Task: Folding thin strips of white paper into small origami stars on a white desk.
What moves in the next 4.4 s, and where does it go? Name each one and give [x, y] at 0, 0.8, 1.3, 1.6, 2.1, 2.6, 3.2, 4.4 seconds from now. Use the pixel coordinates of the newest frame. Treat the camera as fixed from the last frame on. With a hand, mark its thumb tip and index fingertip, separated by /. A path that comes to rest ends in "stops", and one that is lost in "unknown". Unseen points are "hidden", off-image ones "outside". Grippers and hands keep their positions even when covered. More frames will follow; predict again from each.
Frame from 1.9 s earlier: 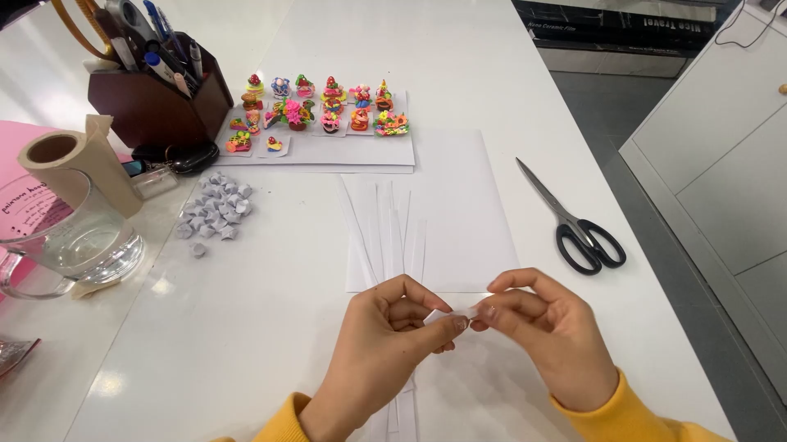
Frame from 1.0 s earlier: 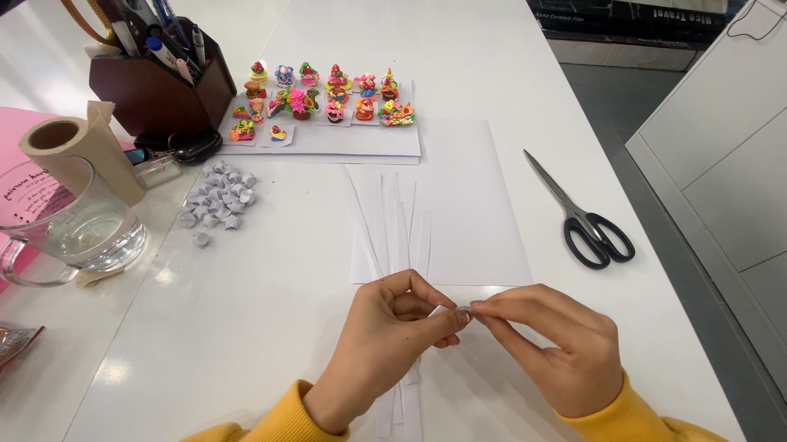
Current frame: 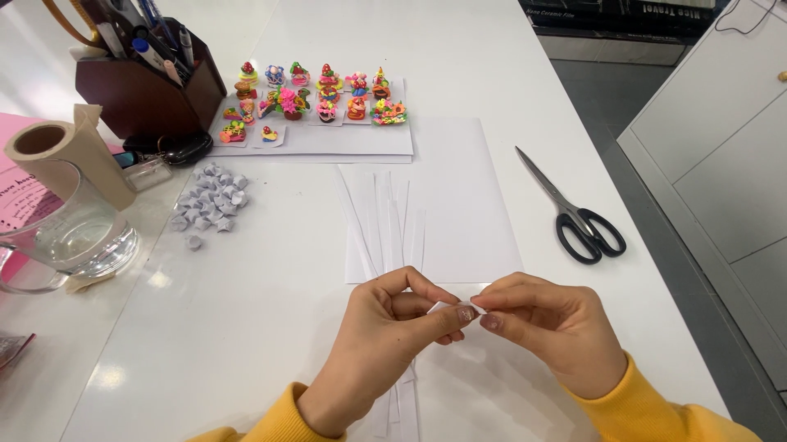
white folded paper star: [457, 307] [452, 304] [458, 310] [462, 302] [466, 295] [463, 297] [478, 323] [468, 307]
left hand: [467, 311]/[449, 317] [460, 305]/[447, 312] [463, 313]/[456, 314] [462, 310]/[471, 301] [453, 298]/[464, 286] [446, 292]/[464, 278] [488, 339]/[491, 312] [470, 324]/[464, 302]
right hand: [489, 323]/[478, 305] [480, 306]/[465, 291] [478, 315]/[466, 305] [485, 299]/[477, 306] [486, 305]/[493, 298] [487, 316]/[478, 301] [495, 314]/[493, 319] [484, 312]/[489, 304]

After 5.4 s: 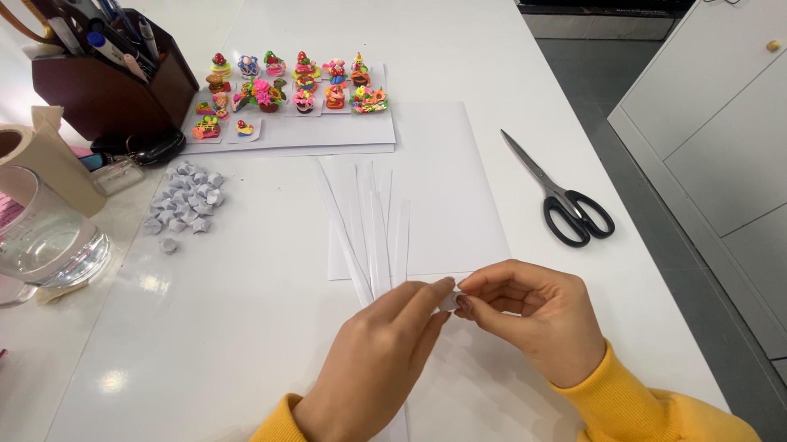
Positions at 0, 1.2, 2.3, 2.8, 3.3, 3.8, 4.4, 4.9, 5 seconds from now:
white folded paper star: [451, 301] [445, 302] [447, 302] [449, 302] [461, 305] [465, 310] [457, 302] stops

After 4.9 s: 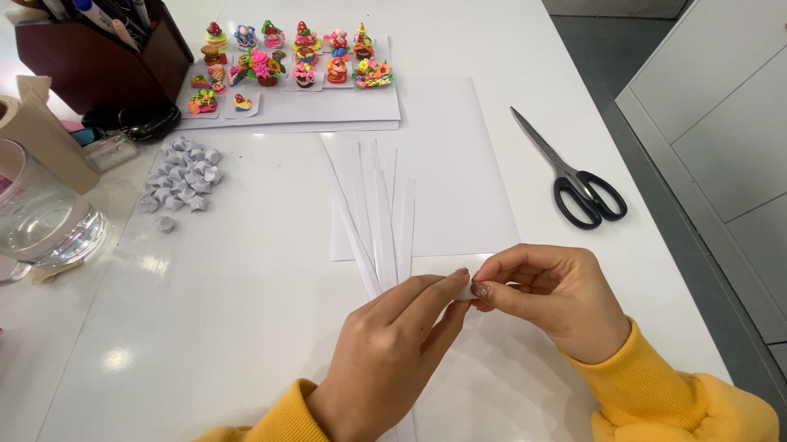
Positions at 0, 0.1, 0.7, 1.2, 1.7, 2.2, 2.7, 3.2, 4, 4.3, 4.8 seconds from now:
right hand: [478, 290]/[476, 288] [481, 291]/[480, 286] [488, 289]/[474, 278] [484, 302]/[479, 285] [488, 289]/[474, 280] [483, 299]/[481, 286] [495, 280]/[478, 269] [488, 289]/[476, 276] [474, 296]/[483, 284] [491, 291]/[478, 276] [488, 297]/[490, 285]

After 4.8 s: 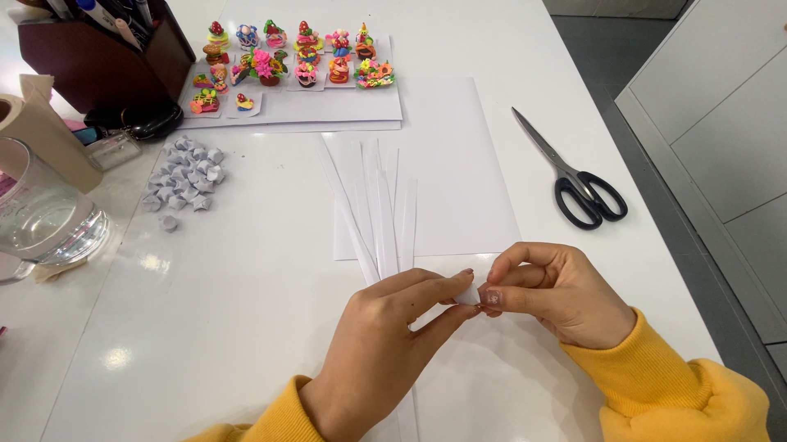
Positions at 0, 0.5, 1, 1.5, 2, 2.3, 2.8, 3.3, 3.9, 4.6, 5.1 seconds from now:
left hand: [471, 309]/[471, 280] [474, 312]/[474, 281] [458, 302]/[465, 281] [459, 300]/[466, 276] [454, 291]/[468, 264] [459, 297]/[462, 259] [466, 295]/[481, 262] [468, 295]/[491, 274] [466, 294]/[492, 275] [470, 300]/[482, 287] [465, 295]/[486, 288]
right hand: [490, 296]/[492, 284] [490, 298]/[494, 290] [472, 302]/[493, 289] [472, 298]/[472, 279] [473, 285]/[462, 269] [467, 289]/[463, 280] [473, 291]/[466, 285] [477, 306]/[472, 261] [476, 303]/[461, 264] [478, 305]/[465, 280] [475, 301]/[469, 278]

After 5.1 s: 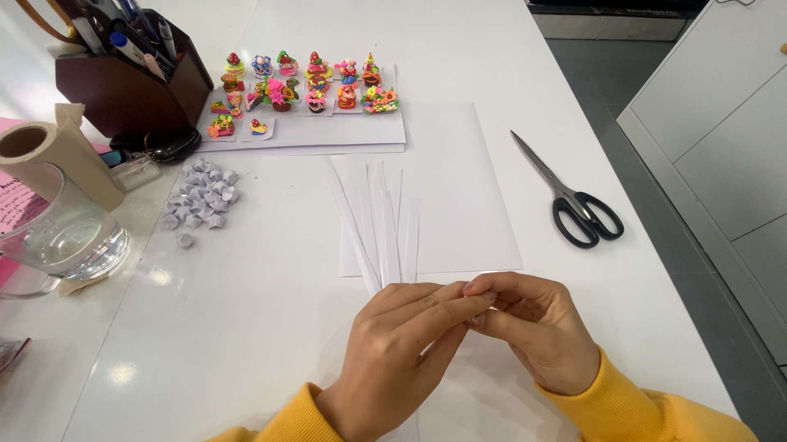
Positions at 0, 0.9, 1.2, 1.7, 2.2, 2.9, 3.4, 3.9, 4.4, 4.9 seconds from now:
left hand: [462, 311]/[482, 304] [475, 317]/[483, 283] [475, 313]/[479, 288] [468, 318]/[475, 292] [466, 312]/[475, 291] [462, 315]/[454, 290] [449, 302]/[460, 271] [448, 306]/[464, 294] [454, 301]/[460, 292] [451, 301]/[453, 300]
right hand: [474, 317]/[468, 295] [468, 318]/[477, 272] [469, 318]/[469, 285] [462, 320]/[459, 300] [460, 317]/[457, 299] [468, 320]/[463, 294] [465, 307]/[465, 293] [462, 308]/[468, 290] [471, 304]/[459, 281] [469, 300]/[465, 298]

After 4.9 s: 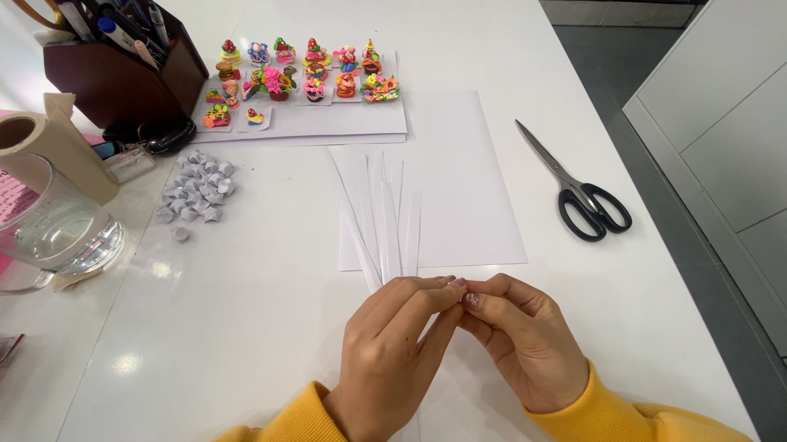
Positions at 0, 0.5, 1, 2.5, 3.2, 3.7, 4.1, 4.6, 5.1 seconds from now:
white folded paper star: [462, 296] [458, 287] [465, 296] [466, 291] [464, 270] [459, 274] [461, 282] [461, 279] [457, 275]
left hand: [455, 298]/[457, 296] [455, 292]/[454, 283] [459, 299]/[463, 296] [460, 302]/[465, 289] [466, 295]/[464, 258] [453, 292]/[455, 260] [458, 291]/[464, 272] [461, 298]/[465, 258] [453, 292]/[458, 261]
right hand: [473, 296]/[469, 294] [488, 282]/[458, 276] [473, 298]/[471, 288] [477, 297]/[491, 279] [485, 277]/[472, 265] [483, 277]/[462, 263] [475, 285]/[463, 273] [474, 281]/[467, 271] [482, 280]/[462, 266]

